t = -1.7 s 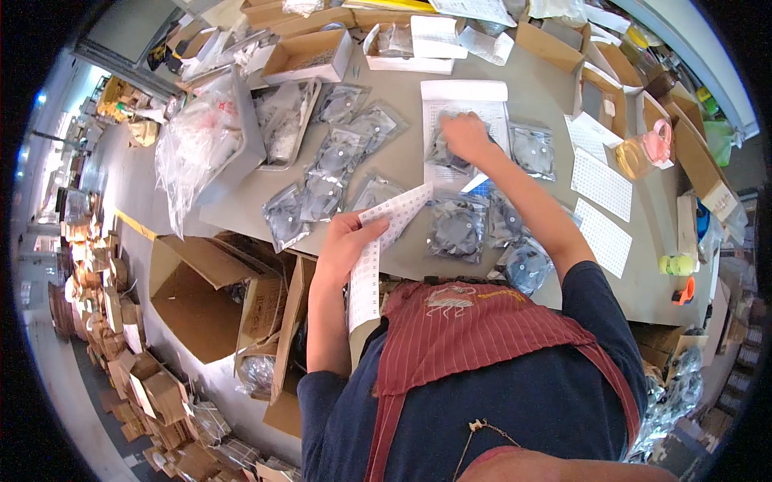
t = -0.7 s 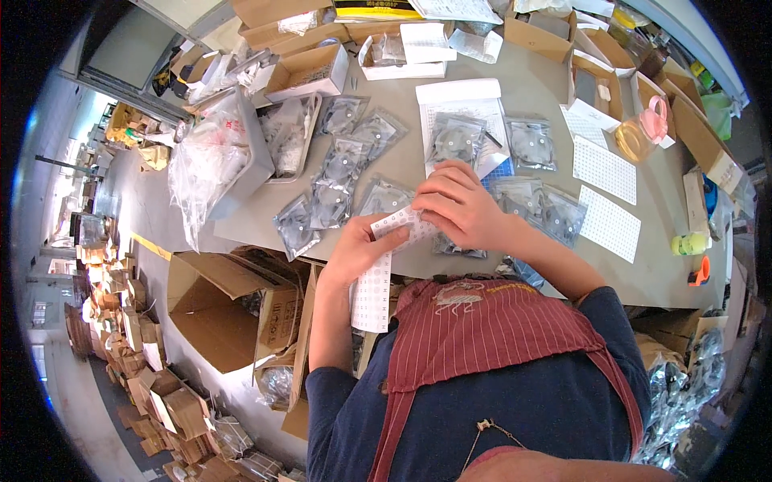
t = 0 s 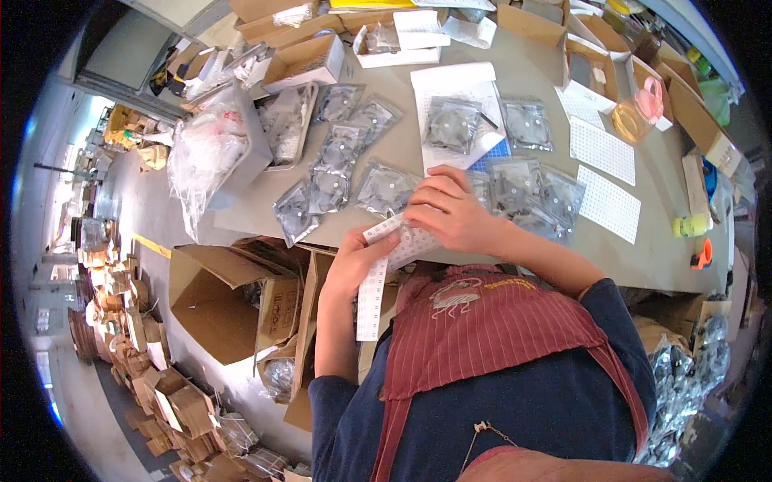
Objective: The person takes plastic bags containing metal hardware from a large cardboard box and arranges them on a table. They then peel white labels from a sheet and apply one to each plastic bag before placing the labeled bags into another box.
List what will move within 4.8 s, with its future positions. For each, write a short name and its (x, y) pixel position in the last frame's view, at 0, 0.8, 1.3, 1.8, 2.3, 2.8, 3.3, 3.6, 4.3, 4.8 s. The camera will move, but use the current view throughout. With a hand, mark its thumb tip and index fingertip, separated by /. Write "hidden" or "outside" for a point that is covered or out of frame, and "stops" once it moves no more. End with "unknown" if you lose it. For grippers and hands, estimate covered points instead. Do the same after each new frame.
white label sheets: (392, 243) (385, 273) (363, 275) (345, 274) (330, 278) (329, 280) (341, 287) (341, 289) (332, 289) (322, 286)
left hand: (398, 237)/(405, 232) (367, 265)/(376, 260) (344, 266)/(354, 261) (338, 268)/(349, 265) (328, 270)/(340, 267) (322, 275)/(333, 268) (329, 274)/(339, 269) (329, 277)/(337, 272) (320, 277)/(328, 271) (306, 277)/(315, 271)
right hand: (418, 224)/(414, 214) (424, 228)/(423, 222) (460, 184)/(462, 176) (396, 193)/(387, 188) (345, 256)/(332, 245) (347, 261)/(343, 251) (353, 258)/(348, 252) (351, 259)/(348, 253) (340, 260)/(336, 257) (326, 202)/(328, 201)

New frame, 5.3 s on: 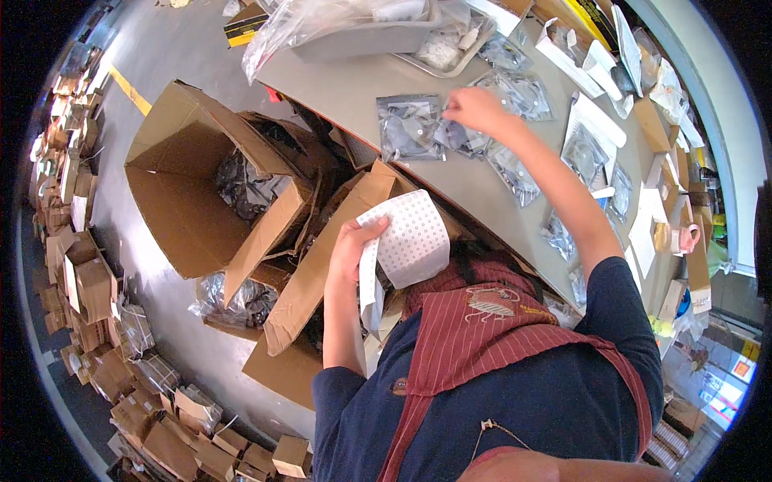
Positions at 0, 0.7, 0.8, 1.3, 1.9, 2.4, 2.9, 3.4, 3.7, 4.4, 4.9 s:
white label sheets: (407, 239) (404, 236) (405, 235) (420, 217) (433, 205) (427, 251) (437, 246) (454, 228) (450, 202) (419, 149) (424, 149)
left hand: (385, 220)/(391, 218) (380, 222)/(384, 220) (382, 221)/(386, 219) (420, 203)/(422, 202) (435, 203)/(437, 197) (444, 210)/(438, 212) (444, 201)/(440, 200) (459, 179)/(466, 171) (462, 158)/(465, 151) (402, 141)/(402, 143) (408, 130)/(411, 133)
right hand: (450, 116)/(458, 110) (464, 94)/(460, 86) (475, 93)/(470, 85) (488, 94)/(489, 83) (460, 179)/(459, 163) (457, 197)/(459, 189) (458, 194)/(459, 184) (477, 177)/(474, 162) (493, 149)/(494, 143) (541, 96)/(539, 99) (529, 83)/(534, 84)

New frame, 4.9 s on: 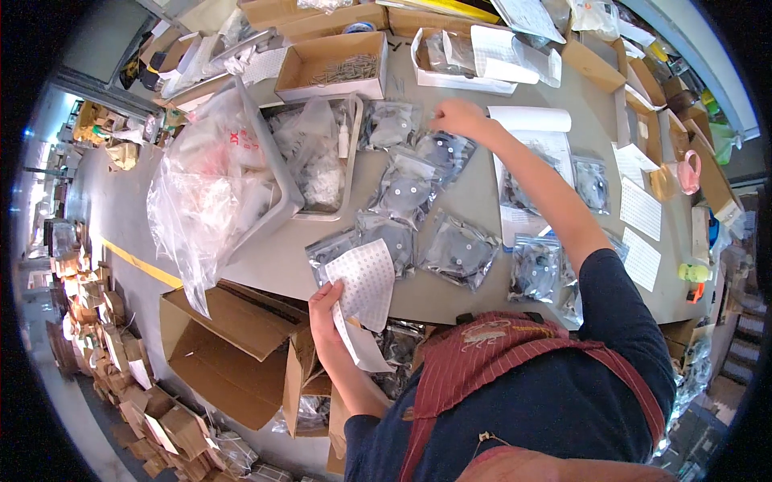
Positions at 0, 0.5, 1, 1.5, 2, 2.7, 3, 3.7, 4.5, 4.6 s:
white label sheets: (362, 287) (360, 284) (358, 306) (372, 348) (429, 400) (429, 382) (407, 380) (436, 384) (437, 394) (447, 401)
plastic bag of metal hardware: (579, 250) (579, 250) (579, 250) (579, 250) (579, 250) (579, 250) (579, 250) (573, 244) (583, 182) (582, 192)
plastic bag of metal hardware: (587, 298) (587, 298) (587, 298) (587, 298) (587, 298) (587, 298) (587, 298) (577, 281) (588, 191) (588, 199)
plastic bag of metal hardware: (609, 258) (609, 258) (609, 258) (609, 258) (609, 258) (616, 250) (629, 282) (573, 270) (578, 188) (577, 196)
left hand: (339, 282)/(345, 277) (338, 281)/(343, 277) (329, 304)/(341, 300) (341, 359)/(351, 339) (398, 419)/(401, 400) (409, 395)/(419, 404) (389, 395)/(400, 396) (403, 404)/(415, 408) (416, 417)/(424, 416) (414, 426)/(422, 425)
right hand: (434, 131)/(442, 125) (383, 125)/(384, 120) (435, 139)/(439, 130) (585, 229)/(582, 230) (621, 248)/(623, 241) (632, 246)/(633, 237) (634, 273)/(632, 263) (579, 247)/(580, 238) (595, 173)/(596, 169) (601, 181)/(602, 177)

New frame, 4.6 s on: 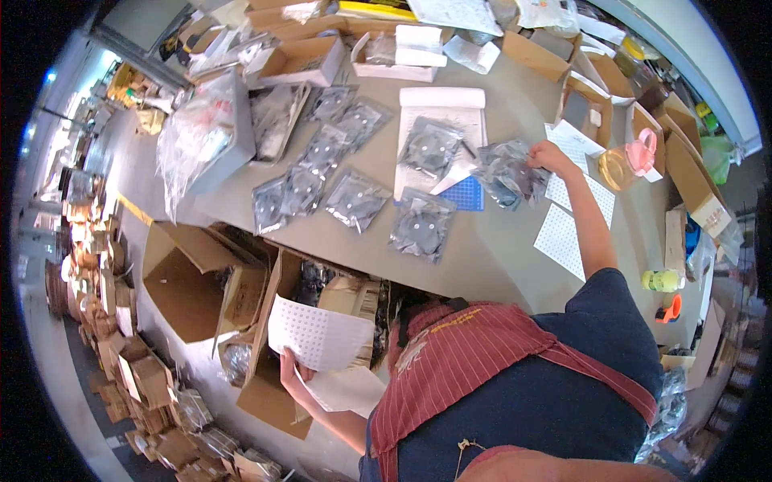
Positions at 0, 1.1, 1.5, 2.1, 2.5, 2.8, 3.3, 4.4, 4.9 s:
white label sheets: (321, 340) (284, 382) (254, 342) (261, 340) (272, 347) (276, 348) (276, 346) (288, 372) (283, 373)
plastic bag of metal hardware: (431, 147) (431, 147) (431, 147) (431, 147) (441, 144) (449, 156) (395, 188) (141, 292) hidden
plastic bag of metal hardware: (422, 224) (419, 227) (417, 228) (396, 256) (416, 157) (425, 162) (376, 204) (156, 294) hidden
plastic bag of metal hardware: (356, 200) (356, 200) (356, 200) (356, 200) (356, 200) (356, 200) (356, 200) (155, 302) hidden
left hand: (283, 350)/(291, 354) (262, 399)/(269, 401) (237, 356)/(247, 360) (240, 353)/(248, 360) (244, 361)/(250, 366) (250, 360)/(256, 364) (252, 360)/(259, 367) (275, 396)/(279, 386) (266, 390)/(273, 389)
right hand: (532, 165)/(534, 162) (250, 246)/(239, 239) (432, 238)/(443, 198) (408, 244)/(417, 227) (430, 137)/(434, 124) (441, 138)/(446, 126) (370, 177)/(355, 169) (149, 255)/(140, 252) (281, 210)/(277, 179)

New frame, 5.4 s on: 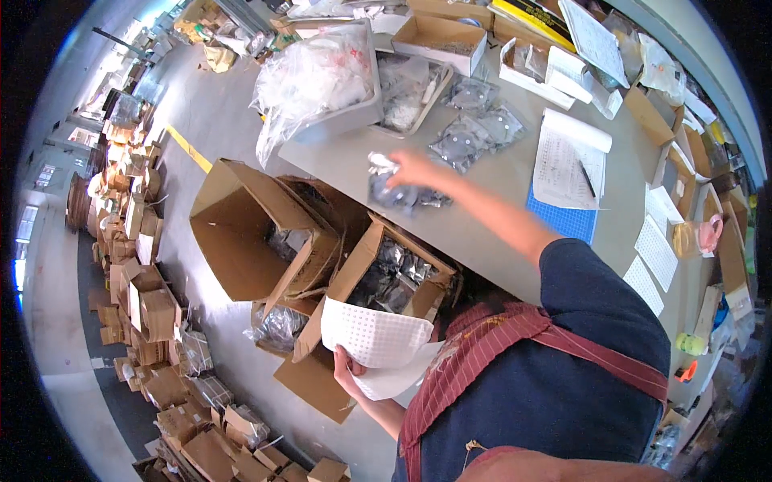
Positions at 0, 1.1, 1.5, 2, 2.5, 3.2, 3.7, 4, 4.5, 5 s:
white label sheets: (375, 337) (391, 326) (378, 331) (379, 333) (390, 342) (358, 341) (372, 311) (364, 315) (367, 301) (366, 323)
plastic bag of metal hardware: (392, 187) (439, 210) (437, 207) (451, 224) (374, 260) hidden hidden hidden hidden hidden
plastic bag of metal hardware: (431, 195) (442, 192) (439, 198) (451, 223) (368, 263) hidden hidden hidden hidden hidden
plastic bag of metal hardware: (458, 143) (447, 164) (442, 177) (455, 217) (366, 259) hidden hidden hidden hidden hidden
plastic bag of metal hardware: (497, 128) (497, 128) (497, 128) (497, 128) (497, 128) (491, 129) (474, 143) (459, 109) (456, 140) (456, 153)
plastic bag of metal hardware: (469, 94) (469, 94) (469, 94) (469, 94) (469, 94) (469, 94) (469, 94) (462, 97) (453, 131) (448, 145)
left hand: (338, 349)/(347, 341) (355, 332)/(361, 339) (347, 339)/(355, 343) (348, 347)/(356, 342) (356, 351)/(364, 347) (329, 356)/(340, 352) (333, 321)/(340, 313) (329, 326)/(333, 316) (337, 309)/(342, 302) (345, 342)/(346, 331)
right hand: (389, 185)/(390, 162) (446, 167)/(444, 149) (446, 170)/(440, 157) (461, 203)/(439, 177) (372, 231)/(359, 225) (480, 130)/(493, 115) (478, 136)/(485, 128) (471, 103)/(479, 99) (479, 132)/(485, 123) (457, 154)/(447, 113)

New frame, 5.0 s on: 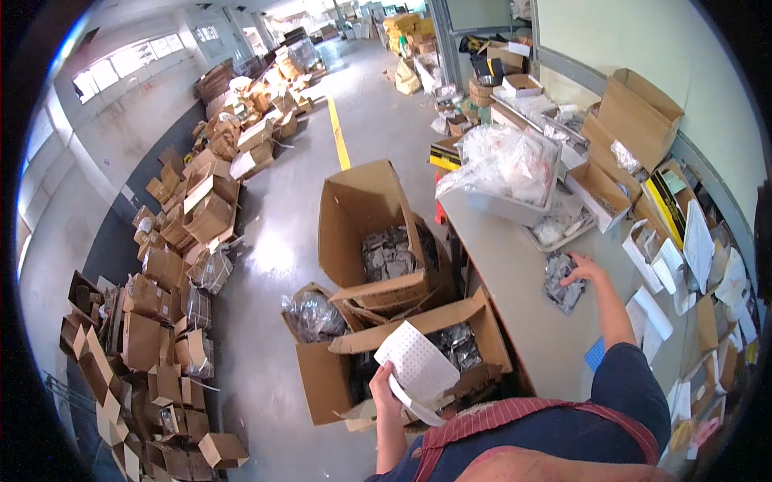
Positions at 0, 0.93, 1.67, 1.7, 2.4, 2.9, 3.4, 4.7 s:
white label sheets: (416, 364) (398, 364) (551, 343) (560, 347) (623, 394) (610, 377) (585, 424) (588, 439)
plastic bag of metal hardware: (563, 286) (384, 249) hidden hidden hidden hidden hidden hidden
plastic bag of metal hardware: (562, 276) (379, 236) hidden hidden hidden hidden hidden hidden
left hand: (389, 365)/(394, 358) (374, 364)/(377, 358) (535, 292)/(543, 296) (545, 291)/(553, 294) (634, 355)/(638, 335) (614, 365)/(624, 337) (458, 356)/(461, 350) (433, 391)/(432, 387)
right hand: (563, 286)/(572, 252) (430, 251)/(434, 247) (557, 370)/(557, 356) (563, 375)/(564, 361) (631, 407)/(634, 397) (613, 396)/(616, 384) (612, 424)/(613, 414) (613, 439)/(614, 434)

